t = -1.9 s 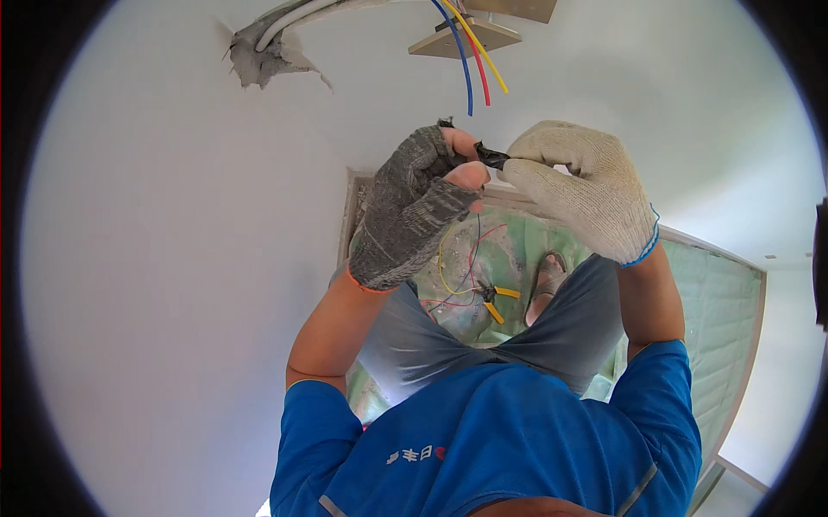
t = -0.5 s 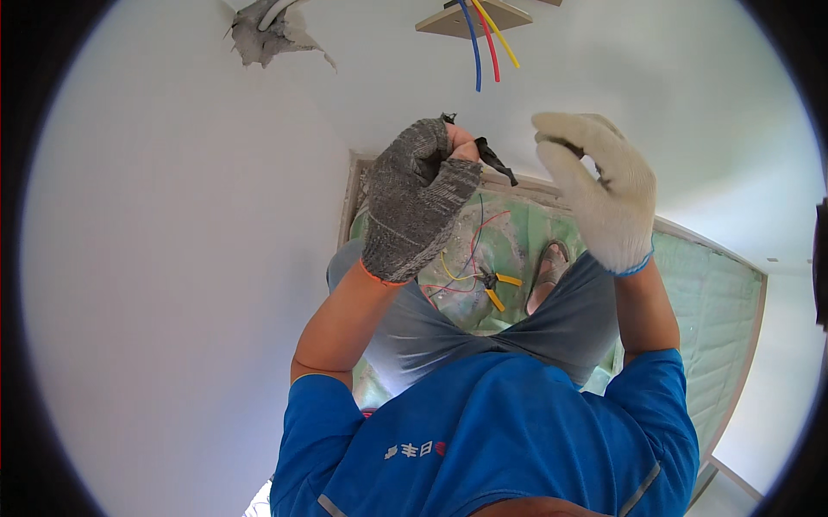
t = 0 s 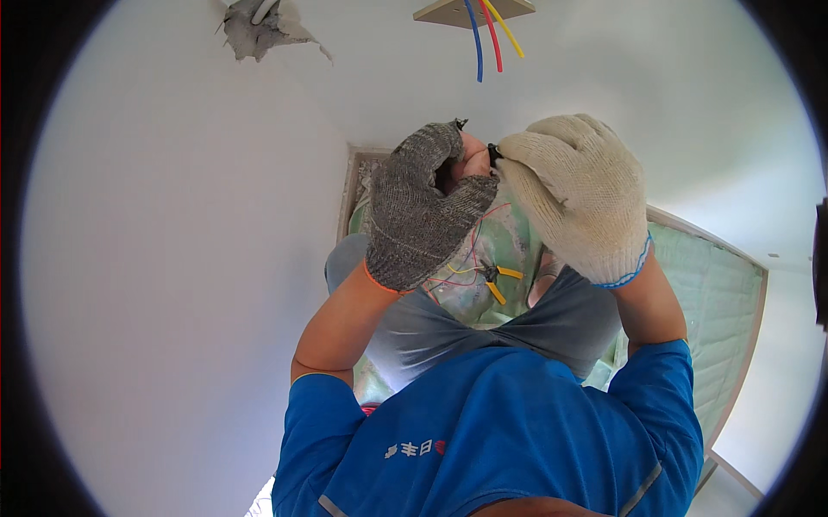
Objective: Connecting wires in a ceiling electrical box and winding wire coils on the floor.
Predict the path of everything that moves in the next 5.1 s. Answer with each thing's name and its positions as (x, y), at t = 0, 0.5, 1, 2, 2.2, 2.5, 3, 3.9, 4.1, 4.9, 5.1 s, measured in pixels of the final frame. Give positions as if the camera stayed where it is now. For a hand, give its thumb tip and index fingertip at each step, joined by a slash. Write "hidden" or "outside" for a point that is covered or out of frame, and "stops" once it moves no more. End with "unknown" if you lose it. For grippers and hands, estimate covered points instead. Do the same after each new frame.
strip of black electrical tape: (493, 154) (503, 164) (503, 168) (500, 191) (493, 195) (498, 214) (468, 208) (471, 244) (471, 249) (494, 220) (491, 213)
left hand: (488, 168)/(474, 165) (488, 162)/(483, 162) (502, 183)/(494, 169) (492, 178)/(496, 170) (487, 188)/(491, 179) (485, 218)/(486, 196) (456, 194)/(473, 216) (460, 217)/(473, 238) (458, 220)/(475, 240) (488, 239)/(480, 222) (477, 229)/(466, 213)
right hand: (512, 174)/(517, 150) (527, 170)/(525, 159) (521, 191)/(521, 169) (517, 177)/(511, 156) (520, 179)/(515, 167) (520, 202)/(511, 208) (520, 184)/(504, 163) (501, 234)/(493, 214) (503, 228)/(495, 219) (513, 206)/(512, 198) (514, 209)/(512, 202)

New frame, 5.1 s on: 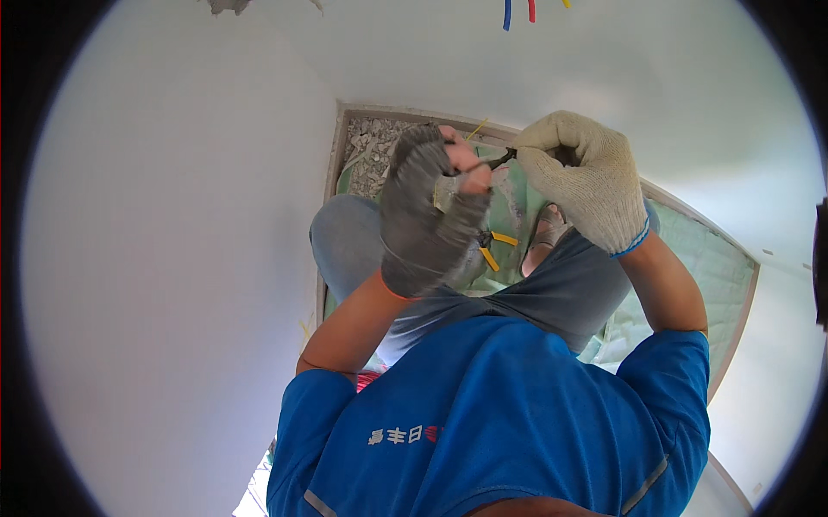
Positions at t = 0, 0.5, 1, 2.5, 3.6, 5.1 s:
strip of black electrical tape: (499, 160) (482, 159) (476, 155) (478, 159) (466, 143) (478, 159)
left hand: (482, 178)/(471, 158) (445, 159)/(450, 147) (453, 153)/(451, 151) (435, 151)/(450, 143) (443, 148)/(440, 139) (446, 145)/(453, 140)
right hand: (525, 157)/(521, 150) (518, 169)/(514, 167) (529, 154)/(510, 141) (511, 158)/(501, 158) (497, 141)/(472, 140) (512, 154)/(492, 158)

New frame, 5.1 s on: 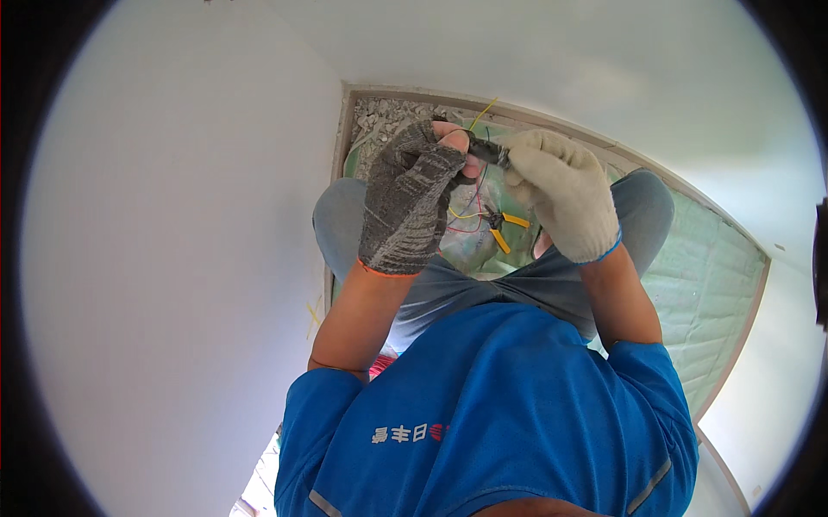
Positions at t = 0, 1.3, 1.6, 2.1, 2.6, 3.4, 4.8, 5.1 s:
strip of black electrical tape: (488, 151) (496, 151) (493, 162) (494, 161) (493, 179) (494, 177) (494, 182) (500, 190)
left hand: (453, 138)/(461, 130) (467, 145)/(480, 150) (478, 149)/(480, 141) (472, 151)/(478, 150) (481, 167)/(479, 154) (482, 164)/(481, 154) (483, 183)/(479, 162) (489, 187)/(485, 168)
right hand: (524, 147)/(502, 150) (512, 144)/(494, 150) (505, 153)/(493, 155) (523, 154)/(516, 126) (517, 177)/(501, 144) (512, 169)/(497, 143) (508, 172)/(505, 151) (516, 160)/(497, 167)

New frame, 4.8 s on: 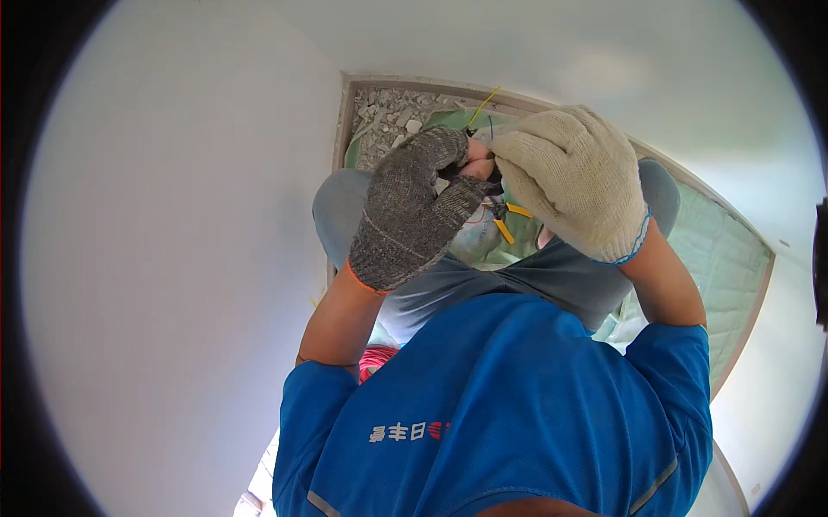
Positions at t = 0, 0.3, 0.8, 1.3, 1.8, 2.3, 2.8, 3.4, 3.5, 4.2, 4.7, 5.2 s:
strip of black electrical tape: (495, 174) (502, 182) (499, 118) (526, 131) (674, 89) (697, 12) hidden hidden hidden hidden hidden hidden
left hand: (484, 175)/(479, 153) (490, 179)/(486, 160) (471, 108)/(467, 94) (438, 95)/(454, 66) outside unknown
right hand: (510, 164)/(507, 142) (518, 151)/(498, 158) (533, 138)/(508, 132) (570, 166)/(564, 170) (688, 138)/(684, 154) (708, 59)/(694, 59) outside unknown

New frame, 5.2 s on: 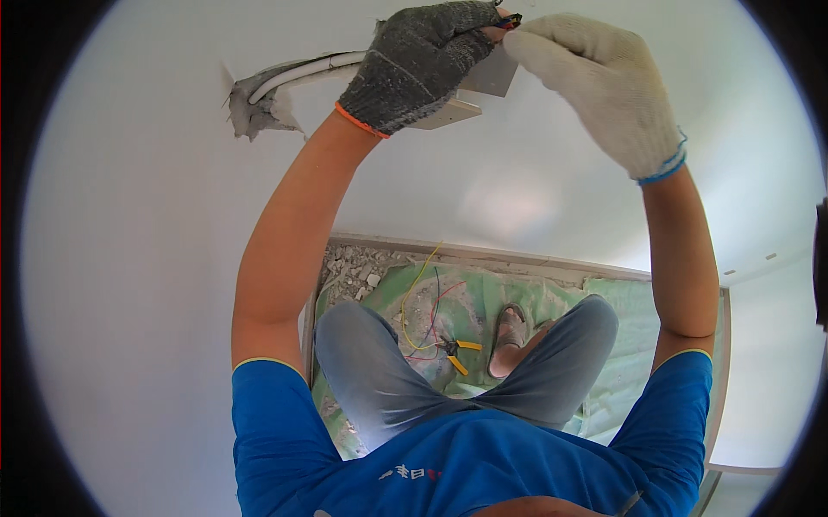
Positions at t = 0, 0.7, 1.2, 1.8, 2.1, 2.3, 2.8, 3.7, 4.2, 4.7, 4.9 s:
strip of black electrical tape: (512, 21) (519, 34) (522, 43) (513, 88) (503, 97) (496, 89) (512, 89) (514, 113) (489, 88) stops
bunch of blue, red and yellow wires: (502, 23) (428, 40) (385, 54) (401, 63) (397, 64) (389, 60) (398, 64) (399, 62) (384, 55) (406, 57) (408, 58)
left hand: (491, 39)/(507, 21) (510, 58)/(524, 48) (510, 70)/(518, 55) (493, 111)/(495, 92) (485, 111)/(489, 95) (477, 100)/(483, 83) (491, 93)/(490, 77) (492, 114)/(491, 102) (476, 89)/(482, 75) (470, 88)/(485, 73) (465, 96)/(479, 79)
right hand: (532, 47)/(524, 42) (528, 61)/(537, 40) (523, 58)/(534, 53) (533, 85)/(533, 50) (524, 88)/(491, 61) (513, 93)/(496, 62) (516, 104)/(516, 105) (528, 129)/(522, 83) (503, 99)/(512, 89) (508, 92)/(507, 106) (498, 90)/(490, 78)

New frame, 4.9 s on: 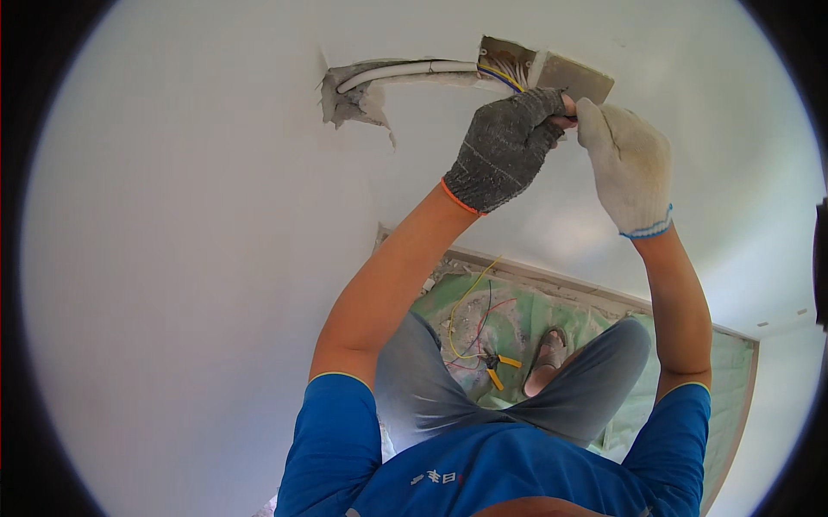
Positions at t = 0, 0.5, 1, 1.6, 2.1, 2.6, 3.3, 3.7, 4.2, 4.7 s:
strip of black electrical tape: (579, 121) (582, 123) (506, 87) (421, 61) hidden hidden hidden hidden hidden hidden
bunch of blue, red and yellow wires: (507, 79) (507, 80) (503, 89) (476, 63) (481, 58) (490, 55) (491, 57) (480, 51) (498, 57) (499, 58)
left hand: (553, 122)/(566, 108) (545, 121)/(563, 111) (484, 101)/(484, 92) (467, 60)/(463, 52) (454, 62)/(454, 41) (478, 75)/(467, 72) (492, 60)/(480, 55) (468, 67)/(465, 55) (496, 56)/(495, 52) (490, 69)/(500, 68)
right hand: (584, 122)/(576, 109) (590, 136)/(589, 108) (564, 143)/(562, 112) (517, 75)/(511, 63) (526, 69)/(512, 51) (539, 59)/(541, 41) (539, 84)/(518, 53) (529, 79)/(531, 56) (538, 87)/(517, 59) (539, 78)/(519, 62)

